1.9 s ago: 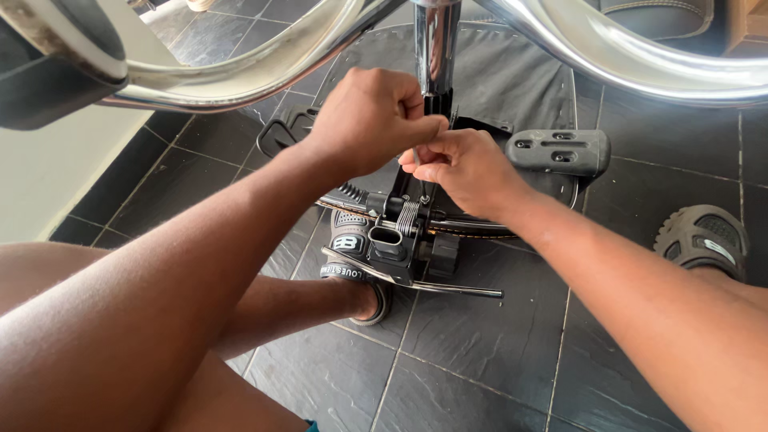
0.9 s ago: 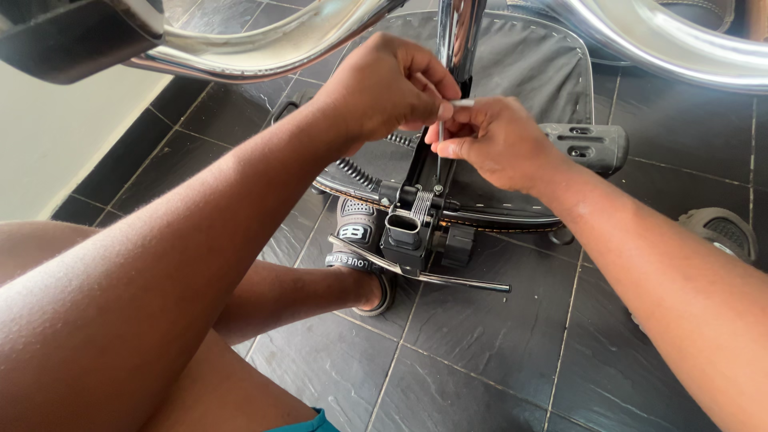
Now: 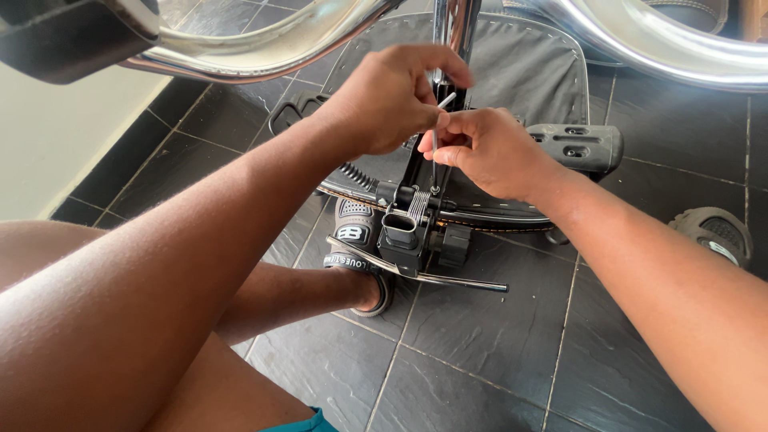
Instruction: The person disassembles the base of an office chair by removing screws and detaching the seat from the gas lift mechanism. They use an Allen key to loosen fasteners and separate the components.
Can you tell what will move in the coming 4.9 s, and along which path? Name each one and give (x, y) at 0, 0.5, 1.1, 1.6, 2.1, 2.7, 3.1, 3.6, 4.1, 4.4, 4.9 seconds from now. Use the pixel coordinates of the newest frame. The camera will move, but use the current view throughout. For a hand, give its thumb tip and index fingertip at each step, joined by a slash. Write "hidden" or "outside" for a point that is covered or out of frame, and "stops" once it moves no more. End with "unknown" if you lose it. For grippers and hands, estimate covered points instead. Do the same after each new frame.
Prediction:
silver L-shaped Allen key: (434, 137) (435, 162) (432, 140) (436, 121) (426, 138) (445, 119) (436, 145) (440, 146) (436, 135) (438, 138) (443, 137)
left hand: (438, 120)/(454, 87) (458, 114)/(431, 139) (453, 97)/(431, 96) (424, 97)/(428, 114) (410, 121)/(437, 116) (436, 113)/(443, 102) (446, 124)/(438, 120) (445, 92)/(447, 105) (454, 120)/(439, 78) (443, 113)/(462, 99) (456, 111)/(428, 130)
right hand: (437, 154)/(430, 151) (435, 150)/(456, 140) (423, 157)/(439, 134) (432, 156)/(442, 151) (427, 154)/(429, 147) (432, 155)/(432, 146) (433, 158)/(443, 158) (436, 156)/(443, 150) (436, 156)/(434, 144) (428, 164)/(431, 155) (436, 155)/(430, 130)

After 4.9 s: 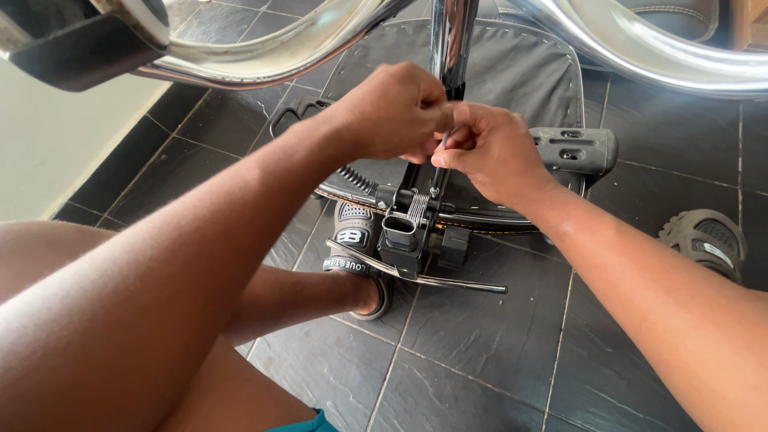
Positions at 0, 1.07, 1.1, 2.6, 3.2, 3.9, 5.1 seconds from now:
silver L-shaped Allen key: (444, 140) (446, 140) (449, 140) (411, 130) (432, 139) (440, 141) (439, 151)
left hand: (457, 115)/(430, 134) (442, 82)/(448, 97) (439, 82)/(450, 98) (428, 68)/(417, 73) (447, 90)/(437, 97) (440, 120)/(472, 104) (459, 133)/(435, 133)
right hand: (438, 158)/(431, 133) (435, 161)/(431, 160) (438, 160)/(434, 159) (438, 193)/(454, 183) (438, 174)/(437, 167) (440, 182)/(439, 172) (435, 173)/(434, 169)

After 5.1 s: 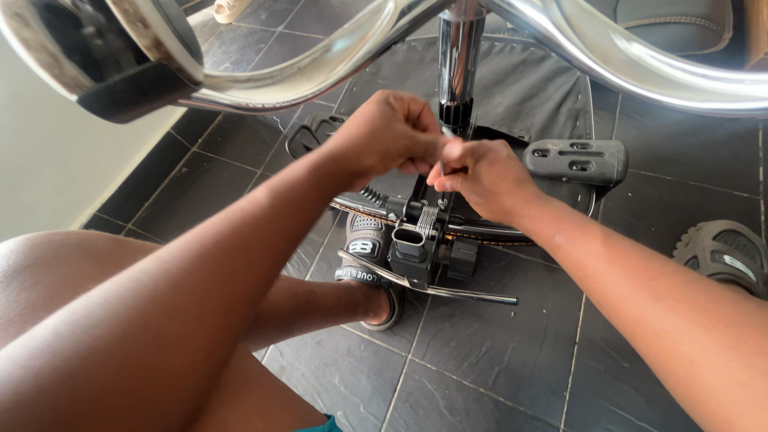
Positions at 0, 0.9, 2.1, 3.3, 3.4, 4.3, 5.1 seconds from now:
silver L-shaped Allen key: (442, 162) (442, 155) (436, 159) (440, 144) (448, 140) (437, 153) (427, 145)
left hand: (460, 144)/(437, 145) (438, 129)/(441, 123) (432, 159)/(442, 142) (428, 111)/(436, 106) (442, 134)/(451, 107) (430, 95)/(424, 105) (437, 86)/(427, 85)
right hand: (438, 183)/(438, 179) (433, 174)/(433, 172) (433, 177)/(421, 173) (421, 171)/(428, 166) (436, 166)/(444, 156) (440, 198)/(448, 189) (442, 210)/(446, 202)

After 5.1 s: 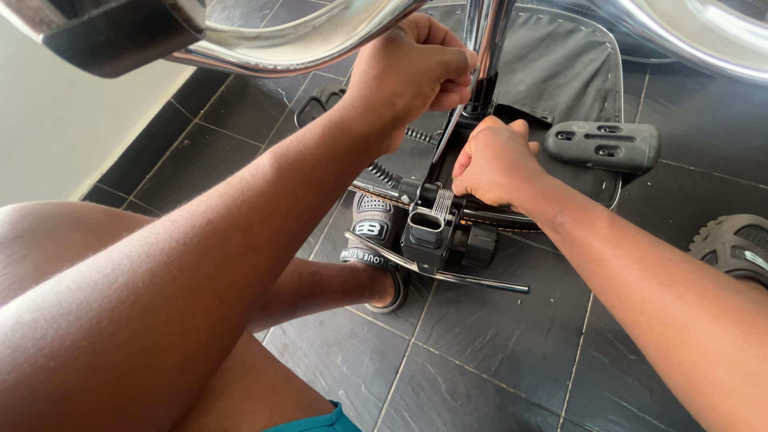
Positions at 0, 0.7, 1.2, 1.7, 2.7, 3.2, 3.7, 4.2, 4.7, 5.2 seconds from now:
silver L-shaped Allen key: (452, 124) (453, 127) (456, 124) (460, 119) (445, 92) (439, 94) (437, 82) (455, 81) (463, 104) (442, 123)
small silver screw: hidden hidden hidden hidden (512, 165) (482, 184) (477, 176) stops
left hand: (469, 57)/(458, 56) (468, 65)/(464, 68) (472, 68)/(471, 70) (476, 76)/(472, 73) (418, 48)/(427, 65) (403, 55)/(416, 70) (398, 47)/(411, 61) (426, 49)/(434, 65) (454, 79)/(457, 72) (439, 117)/(439, 111)
right hand: (459, 194)/(464, 186) (454, 188)/(466, 182) (460, 188)/(459, 173) (458, 187)/(456, 163) (520, 157)/(520, 156) (489, 182)/(489, 172) (492, 168)/(496, 154) (468, 124)/(476, 117) (454, 120)/(462, 120) (436, 146)/(440, 138)

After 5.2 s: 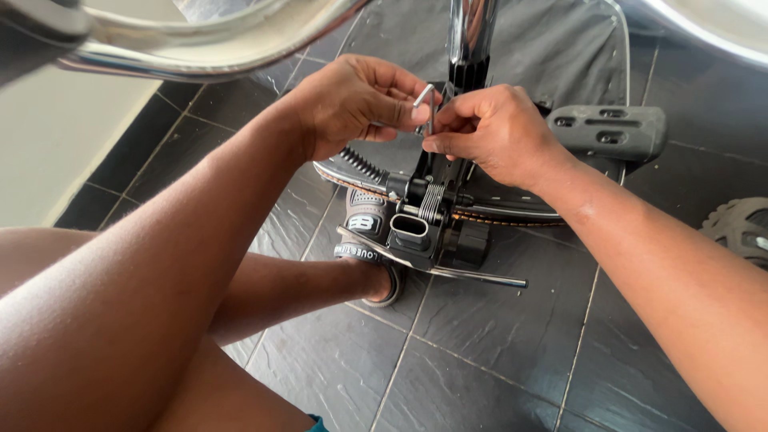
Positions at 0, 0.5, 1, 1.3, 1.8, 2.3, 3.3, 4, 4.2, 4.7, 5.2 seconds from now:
silver L-shaped Allen key: (431, 118) (421, 131) (418, 131) (415, 129) (414, 138) (409, 158) (417, 136) (414, 159) (412, 155) (407, 144) (410, 135)
left hand: (426, 112)/(427, 105) (430, 122)/(434, 115) (428, 126)/(430, 118) (425, 127)/(430, 117) (418, 136)/(429, 126) (414, 152)/(426, 145) (414, 138)/(408, 135) (420, 156)/(413, 139) (423, 169)/(402, 136) (415, 174)/(387, 134) (441, 148)/(373, 138)
right hand: (425, 143)/(430, 134) (419, 155)/(419, 144) (425, 160)/(427, 149) (422, 160)/(422, 149) (420, 165)/(422, 154) (423, 171)/(425, 156) (432, 134)/(435, 129) (413, 161)/(419, 160) (415, 165)/(422, 163) (420, 165)/(421, 161) (428, 150)/(430, 149)

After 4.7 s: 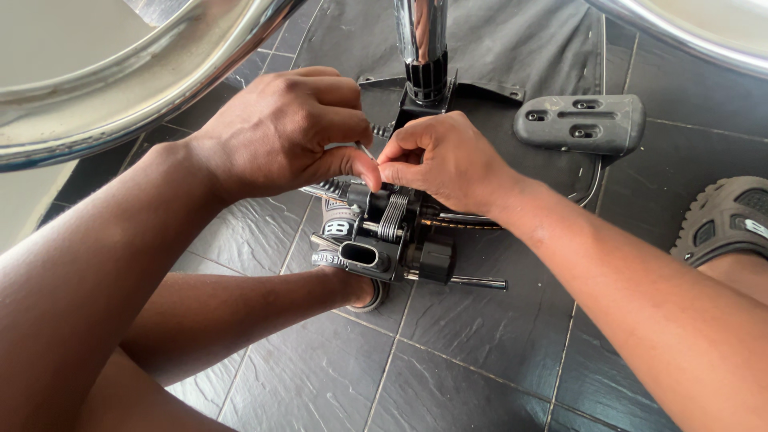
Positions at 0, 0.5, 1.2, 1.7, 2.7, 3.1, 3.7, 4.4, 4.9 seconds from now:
silver L-shaped Allen key: (367, 154) (369, 144) (372, 131) (376, 150) (386, 118) (389, 120) (393, 123) stops
left hand: (373, 190)/(342, 146) (398, 160)/(327, 152) (364, 100)/(380, 152) (353, 139)/(370, 151) (361, 74)/(391, 102) (395, 131)/(332, 137) (383, 119)/(404, 107) (385, 107)/(393, 114) (384, 124)/(391, 132)
right hand: (385, 173)/(387, 168) (394, 155)/(396, 153) (385, 176)/(393, 162) (389, 176)/(387, 166) (389, 172)/(396, 158) (392, 167)/(399, 163) (393, 159)/(396, 158) (391, 163)/(411, 153) (397, 155)/(401, 155)

